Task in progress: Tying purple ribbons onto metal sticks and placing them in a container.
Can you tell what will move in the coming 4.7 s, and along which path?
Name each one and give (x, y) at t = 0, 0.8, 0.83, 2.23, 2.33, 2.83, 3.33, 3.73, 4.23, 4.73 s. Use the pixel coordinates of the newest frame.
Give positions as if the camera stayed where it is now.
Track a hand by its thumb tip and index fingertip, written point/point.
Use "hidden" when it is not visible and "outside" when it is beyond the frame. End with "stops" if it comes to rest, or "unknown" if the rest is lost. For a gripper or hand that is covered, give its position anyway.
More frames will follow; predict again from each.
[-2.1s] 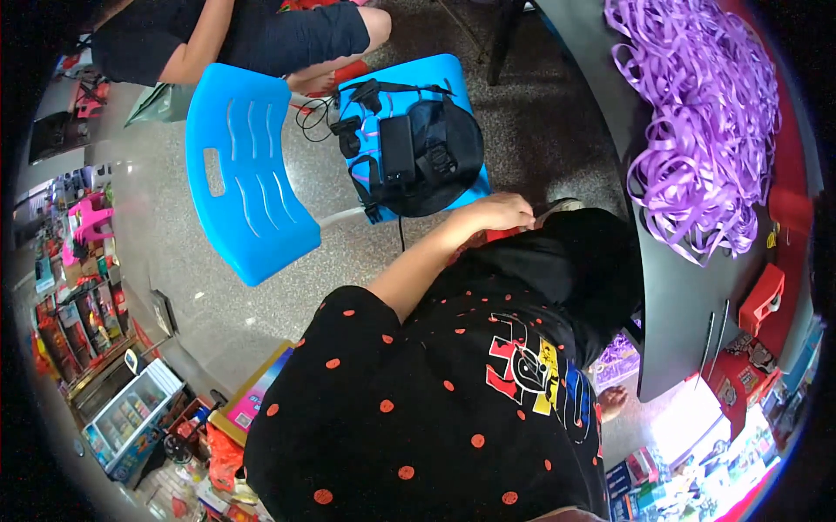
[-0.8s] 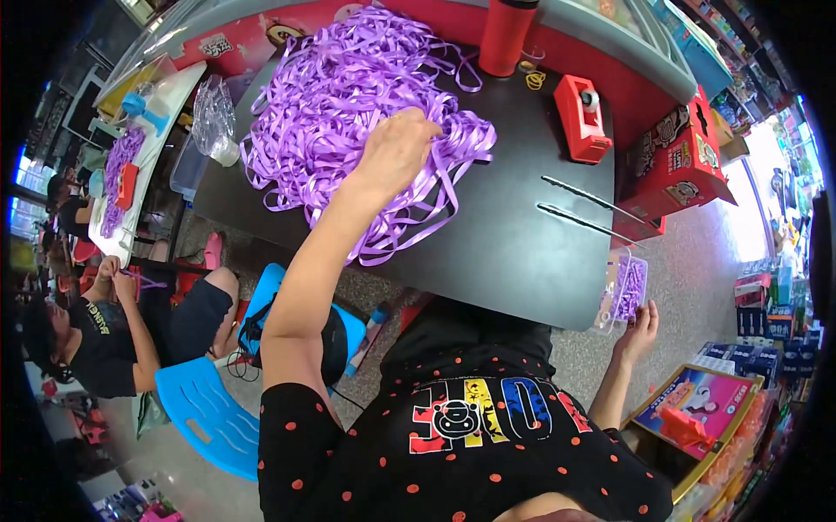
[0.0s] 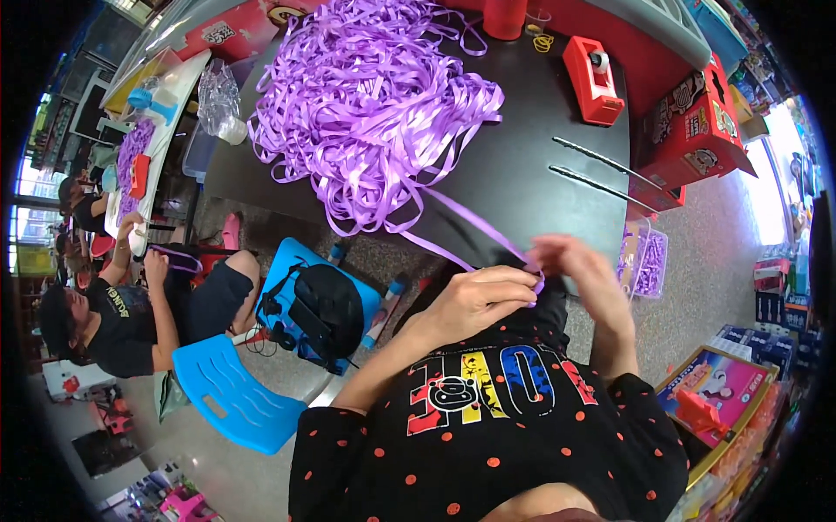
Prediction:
purple ribbon: (503, 243) (631, 319) (638, 319) (652, 172) (642, 170) (656, 192) (640, 192) (636, 195) (635, 193) (615, 205)
left hand: (525, 304)/(531, 295) (498, 182)/(505, 169) (534, 188)/(542, 175) (661, 149)/(660, 145) (648, 150)/(647, 146) (644, 166)/(648, 163) (647, 176)/(652, 167) (643, 183)/(644, 175) stops
right hand: (564, 254)/(544, 240) (683, 284)/(685, 264) (687, 272)/(689, 250) (664, 207)/(658, 195) (648, 205)/(641, 197) (653, 202)/(651, 193) (642, 202)/(638, 195) (636, 201)/(632, 192) (632, 197)/(632, 189) (594, 238)/(594, 236)

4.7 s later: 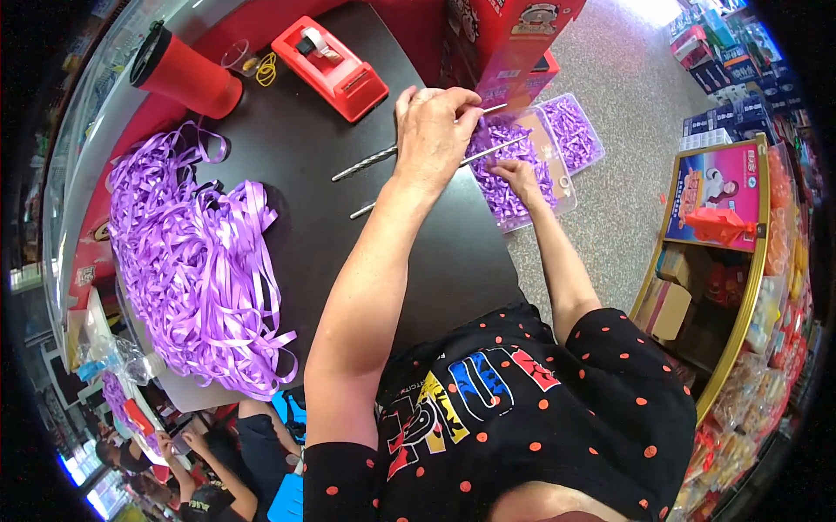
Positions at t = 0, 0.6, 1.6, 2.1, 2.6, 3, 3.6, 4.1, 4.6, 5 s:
purple ribbon: (481, 137) (473, 150) (518, 198) (562, 213) (482, 41) (471, 69) (492, 130) (514, 173) (514, 163) (515, 173)
left hand: (480, 113)/(474, 103) (479, 112)/(471, 101) (474, 105)/(468, 91) (470, 104)/(465, 90) (479, 117)/(477, 83) (474, 120)/(463, 85) (470, 123)/(473, 92) stops
right hand: (493, 171)/(492, 167) (471, 219)/(472, 212) (550, 296)/(553, 285) (638, 310)/(645, 299) outside outside (500, 160)/(491, 147) (566, 252)/(563, 214) (613, 222)/(592, 149) (573, 246)/(569, 206)

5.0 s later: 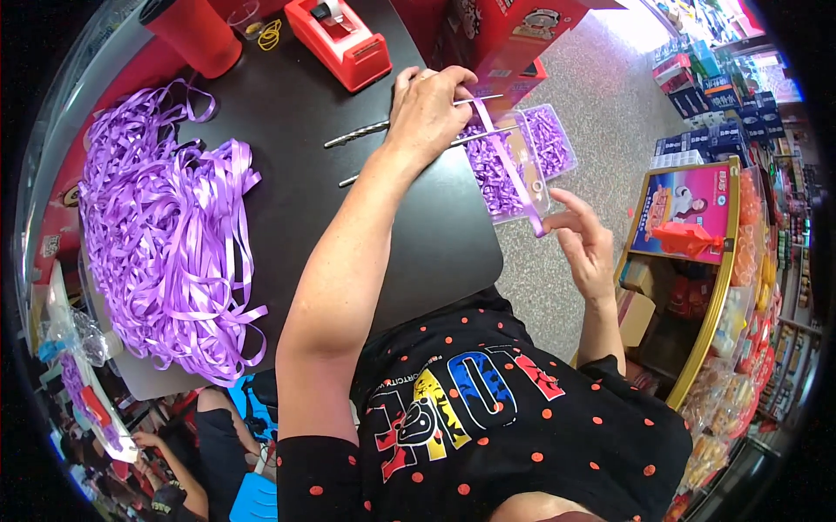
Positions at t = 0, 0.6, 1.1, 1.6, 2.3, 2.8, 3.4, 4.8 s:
purple ribbon: (504, 159) (489, 122) (474, 94) (480, 119) (484, 115) stops
left hand: (463, 104)/(468, 81) (461, 106)/(467, 82) (440, 77)/(447, 60) (432, 68)/(450, 60) (487, 127)/(516, 139) (478, 128)/(505, 124) (482, 121)/(512, 121) (486, 119)/(514, 115)
right hand: (557, 232)/(555, 194) (615, 110)/(571, 66) (501, 26)/(465, 25) (523, 143)/(496, 143) (525, 117)/(507, 120) (506, 64)/(501, 55) (367, 13)/(371, 26) (392, 41)/(402, 51)

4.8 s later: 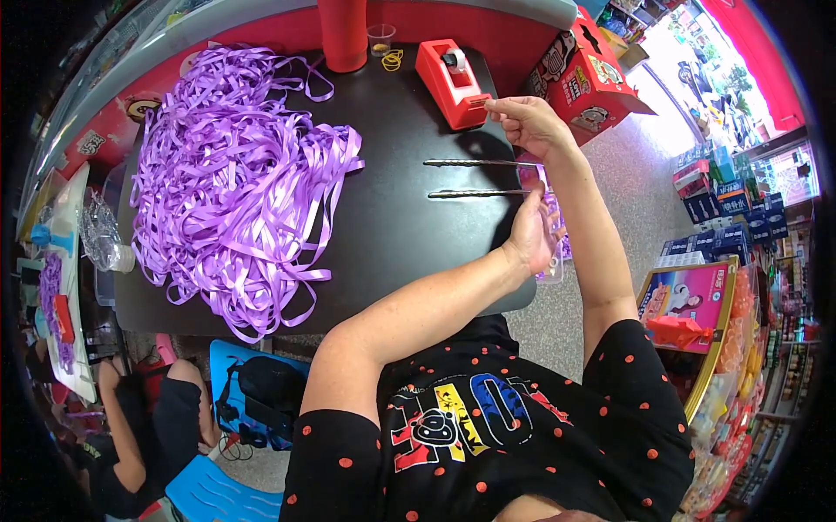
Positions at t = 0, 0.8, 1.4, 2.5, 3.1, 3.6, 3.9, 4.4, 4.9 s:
left hand: (541, 180)/(560, 183) (542, 187)/(555, 193) (555, 204)/(551, 193) (561, 216)/(548, 190) (561, 215)/(550, 189) (563, 220)/(550, 190) (563, 221)/(551, 193) stops
right hand: (489, 101)/(492, 112) (542, 145)/(535, 157) (567, 219)/(566, 213) (552, 173)/(549, 182) (540, 177)/(543, 186) (536, 183)/(544, 182) (560, 173)/(538, 183) (528, 178)/(517, 181) (534, 182)/(529, 183)

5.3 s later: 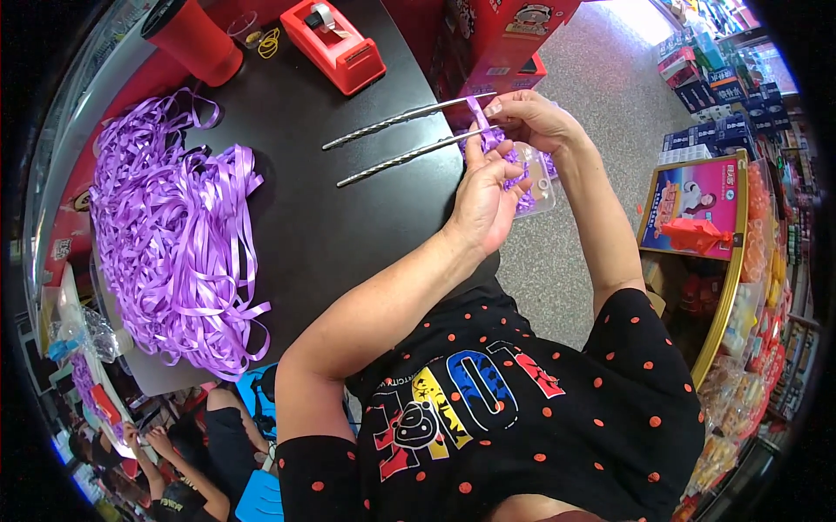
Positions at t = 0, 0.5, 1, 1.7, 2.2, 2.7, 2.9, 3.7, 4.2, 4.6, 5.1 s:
left hand: (518, 167)/(497, 126) (513, 168)/(492, 125) (500, 159)/(499, 127) (519, 170)/(532, 158) (530, 179)/(526, 163) (546, 181)/(549, 163) (572, 225)/(580, 211) (290, 294)/(260, 274) (211, 283)/(203, 279) (197, 229)/(196, 231) (197, 256)/(191, 251)
right hand: (491, 111)/(485, 118) (504, 103)/(494, 111) (477, 119)/(468, 123) (464, 122)/(450, 120) (508, 87)/(498, 77) (527, 121)/(504, 114) (499, 89)/(482, 76) (524, 111)/(519, 107) (457, 217)/(447, 210) (427, 230)/(420, 223) (427, 230)/(419, 224)

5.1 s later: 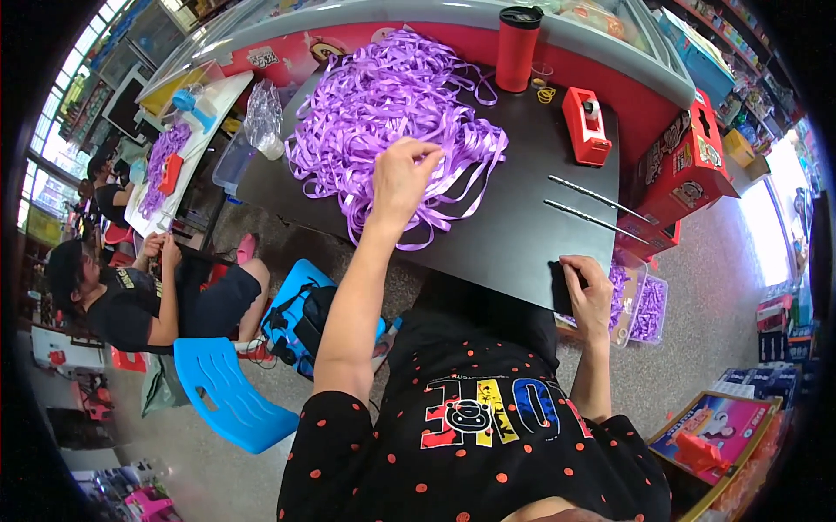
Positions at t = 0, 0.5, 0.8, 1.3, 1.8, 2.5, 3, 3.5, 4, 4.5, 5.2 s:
purple ribbon: (438, 163) (474, 219) (475, 223) (475, 216) (519, 271) (688, 328) (667, 252) (629, 213) (628, 223) (657, 287) (654, 300)
left hand: (439, 155)/(434, 150) (525, 263)/(526, 257) (525, 268)/(530, 254) (527, 271)/(529, 253) (432, 196)/(430, 173) (690, 307)/(669, 335) (678, 235)/(671, 233) (636, 191)/(633, 183) (634, 213)/(632, 210) stops
right hand: (571, 267)/(568, 260) (569, 275)/(568, 265) (568, 259)/(564, 239) (485, 197)/(491, 188) (545, 307)/(532, 305) (687, 353)/(687, 338) (670, 269)/(663, 266) (631, 227)/(621, 224) (628, 227)/(619, 225) (639, 231)/(634, 220) (630, 236)/(628, 229)

